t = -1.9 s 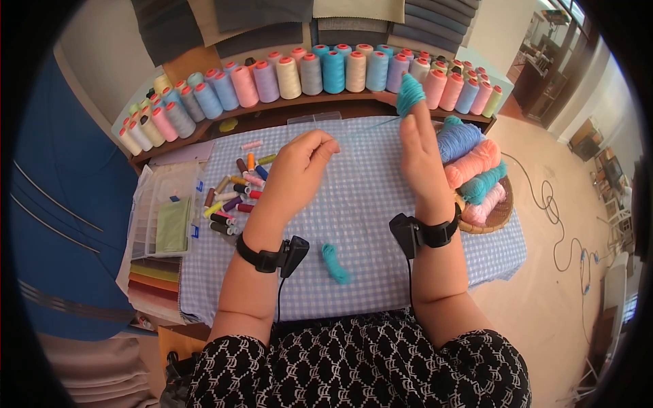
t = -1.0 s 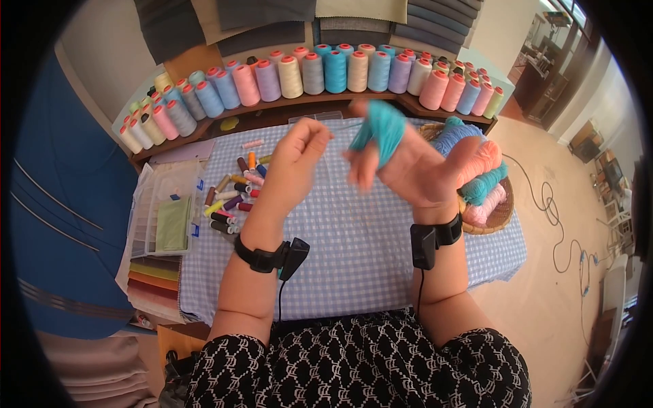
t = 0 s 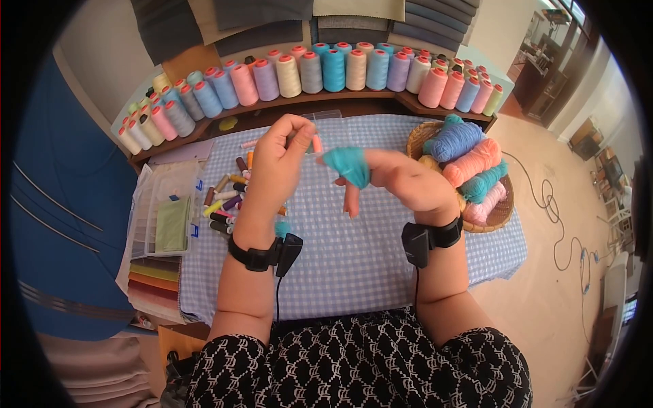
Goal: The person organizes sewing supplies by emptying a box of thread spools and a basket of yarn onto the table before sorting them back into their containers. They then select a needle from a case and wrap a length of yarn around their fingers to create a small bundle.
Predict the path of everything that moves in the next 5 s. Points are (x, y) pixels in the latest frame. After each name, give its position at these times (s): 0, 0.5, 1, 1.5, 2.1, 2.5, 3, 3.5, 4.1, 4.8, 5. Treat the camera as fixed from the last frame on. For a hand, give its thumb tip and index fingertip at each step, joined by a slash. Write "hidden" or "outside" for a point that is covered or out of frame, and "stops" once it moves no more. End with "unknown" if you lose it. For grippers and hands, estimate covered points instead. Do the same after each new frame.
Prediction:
large teal yarn bundle: (348, 165) (381, 104) (343, 160) (395, 104) (389, 106) (358, 147) (380, 110) (357, 167) (360, 172) stops
small teal yarn skein: (283, 227) (300, 230) (325, 268) (324, 225) (320, 207) (317, 192) stops
left hand: (312, 126)/(315, 132) (351, 157)/(349, 158) (330, 140)/(327, 143) (336, 141)/(337, 149) (344, 148)/(342, 153) (330, 139)/(332, 144) (353, 156)/(351, 160) (341, 145)/(342, 144) (355, 188)/(352, 157) (352, 192)/(343, 160) (349, 189)/(346, 165)
right hand: (407, 168)/(335, 170) (400, 144)/(370, 83) (345, 167)/(360, 184) (469, 109)/(388, 73) (365, 124)/(378, 115) (421, 128)/(347, 158) (408, 113)/(365, 99) (377, 127)/(361, 188) (374, 129)/(369, 192) (365, 133)/(364, 186) (363, 135)/(361, 185)

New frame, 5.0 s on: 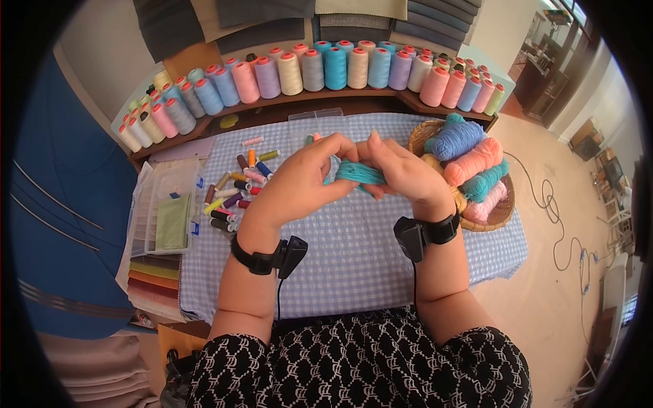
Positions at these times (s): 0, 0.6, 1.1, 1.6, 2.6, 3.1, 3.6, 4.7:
large teal yarn bundle: (359, 173) (347, 147) (348, 145) (350, 154) (345, 145) (340, 149) (344, 171) (355, 120)
left hand: (352, 187)/(348, 163) (337, 150)/(327, 141) (335, 150)/(325, 141) (338, 159)/(332, 146) (337, 143)/(339, 136) (338, 147)/(338, 140) (322, 131)/(326, 132) (350, 158)/(344, 161)
right hand: (366, 133)/(363, 183) (357, 158)/(353, 133) (370, 147)/(363, 135) (351, 165)/(347, 158) (352, 161)/(353, 160) (354, 159)/(354, 171) (360, 172)/(357, 185) (361, 134)/(366, 134)

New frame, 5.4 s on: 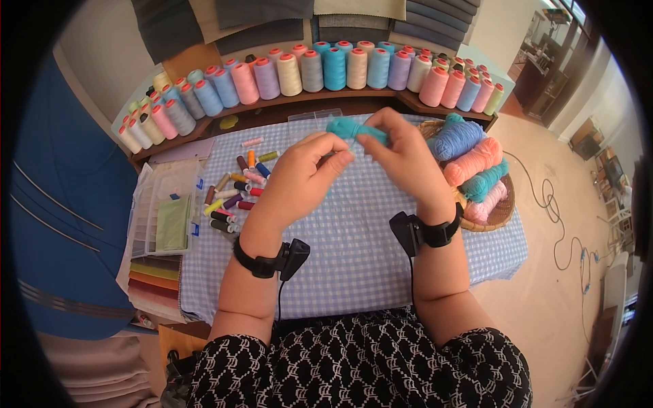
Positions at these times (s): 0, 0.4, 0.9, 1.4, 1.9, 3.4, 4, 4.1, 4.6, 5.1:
large teal yarn bundle: (356, 131) (355, 141) (349, 181) (358, 144) (352, 142) (348, 178) (360, 140) (360, 151) (357, 136) (352, 164)
small teal yarn skein: hidden hidden hidden hidden hidden hidden (336, 194) (334, 192) (331, 200) (352, 203)
left hand: (349, 156)/(343, 158) (346, 159)/(340, 160) (345, 153)/(338, 155) (351, 161)/(345, 165) (352, 163)/(346, 164) (344, 159)/(340, 159) (347, 159)/(340, 162) (344, 155)/(336, 157) (343, 165)/(339, 166) (337, 152)/(332, 155)
right hand: (360, 143)/(363, 136) (366, 150)/(362, 141) (357, 182)/(355, 171) (357, 154)/(361, 147) (362, 145)/(363, 135) (363, 172)/(358, 156) (365, 144)/(372, 138) (363, 156)/(368, 149) (371, 143)/(374, 132) (363, 164)/(365, 155)

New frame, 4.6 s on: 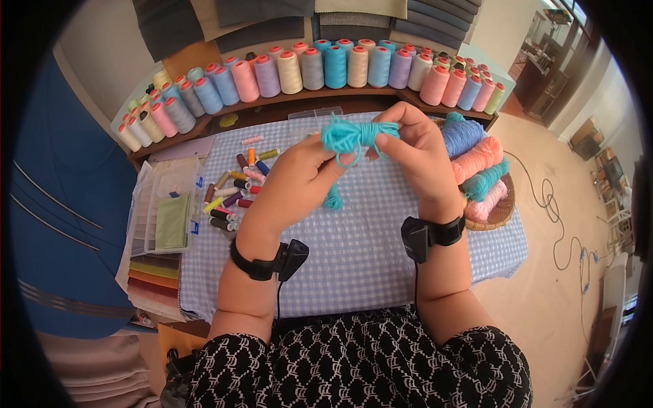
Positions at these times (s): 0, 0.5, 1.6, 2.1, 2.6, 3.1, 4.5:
large teal yarn bundle: (358, 134) (353, 161) (357, 145) (348, 165) (356, 122) (341, 176) (347, 126)
small teal yarn skein: (333, 198) (353, 201) (353, 235) (332, 234) (308, 267) (289, 274) hidden
left hand: (344, 163)/(340, 164) (338, 149)/(333, 152) (344, 156)/(341, 157) (341, 151)/(334, 153) (347, 157)/(341, 161) (340, 149)/(336, 153) (357, 167)/(355, 170)
right hand: (373, 140)/(375, 130) (364, 162)/(367, 153) (372, 147)/(378, 138) (356, 164)/(358, 154) (364, 131)/(371, 126) (352, 171)/(350, 161) (359, 132)/(365, 120)

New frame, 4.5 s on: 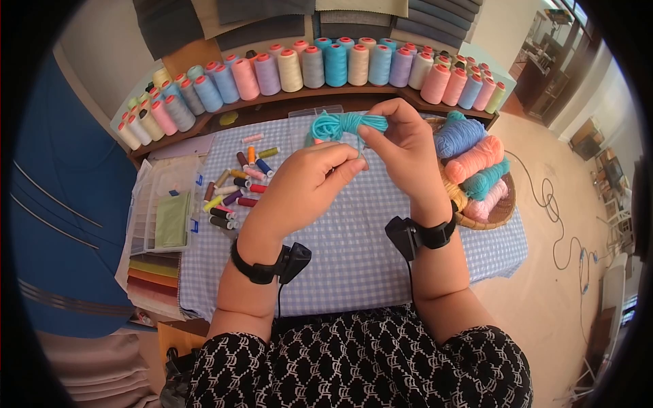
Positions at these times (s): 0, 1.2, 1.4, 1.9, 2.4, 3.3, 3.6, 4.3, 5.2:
large teal yarn bundle: (348, 124) (341, 175) (342, 185) (346, 131) (346, 172) (351, 156) (355, 126) (358, 117) (338, 161)
small teal yarn skein: hidden (294, 227) (293, 226) (325, 213) (298, 219) (325, 198) (328, 223) (330, 230) (320, 224)
left hand: (357, 166)/(356, 169) (344, 155)/(338, 160) (343, 153)/(337, 158) (352, 159)/(346, 161) (346, 157)/(338, 161) (348, 160)/(339, 162) (351, 160)/(345, 164) (352, 162)/(346, 163) (328, 145)/(322, 149)
right hand: (360, 130)/(367, 118) (354, 170)/(354, 157) (362, 177)/(359, 160) (361, 139)/(369, 130) (368, 162)/(370, 149) (376, 149)/(378, 138) (371, 131)/(378, 123) (378, 125)/(385, 116) (345, 165)/(336, 152)

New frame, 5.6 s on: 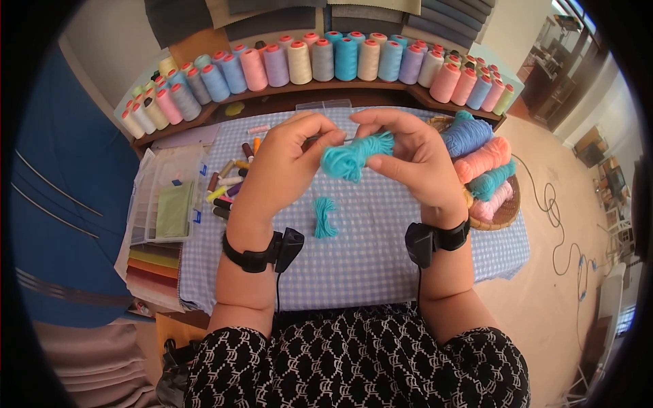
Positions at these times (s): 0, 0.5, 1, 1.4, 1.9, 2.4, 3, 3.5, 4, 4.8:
large teal yarn bundle: (355, 155) (364, 127) (355, 153) (367, 124) (364, 143) (363, 150) (369, 120) (355, 162) (368, 136) (361, 121)
small teal yarn skein: (324, 217) (322, 225) (320, 258) (317, 258) (303, 259) (302, 259) (304, 259) (305, 257) (306, 255) (307, 251)
left hand: (339, 140)/(336, 141) (354, 147)/(348, 150) (343, 141)/(339, 141) (355, 148)/(351, 150) (350, 144)/(344, 143) (350, 141)/(343, 144) (360, 156)/(354, 156) (345, 140)/(340, 144) (360, 150)/(351, 152) (362, 153)/(354, 153)
right hand: (365, 161)/(355, 124) (366, 136)/(366, 117) (360, 161)/(361, 140) (368, 135)/(374, 120) (372, 153)/(373, 131) (361, 158)/(359, 141) (374, 133)/(376, 114) (369, 166)/(366, 138) (365, 150)/(367, 128) (369, 138)/(366, 110)

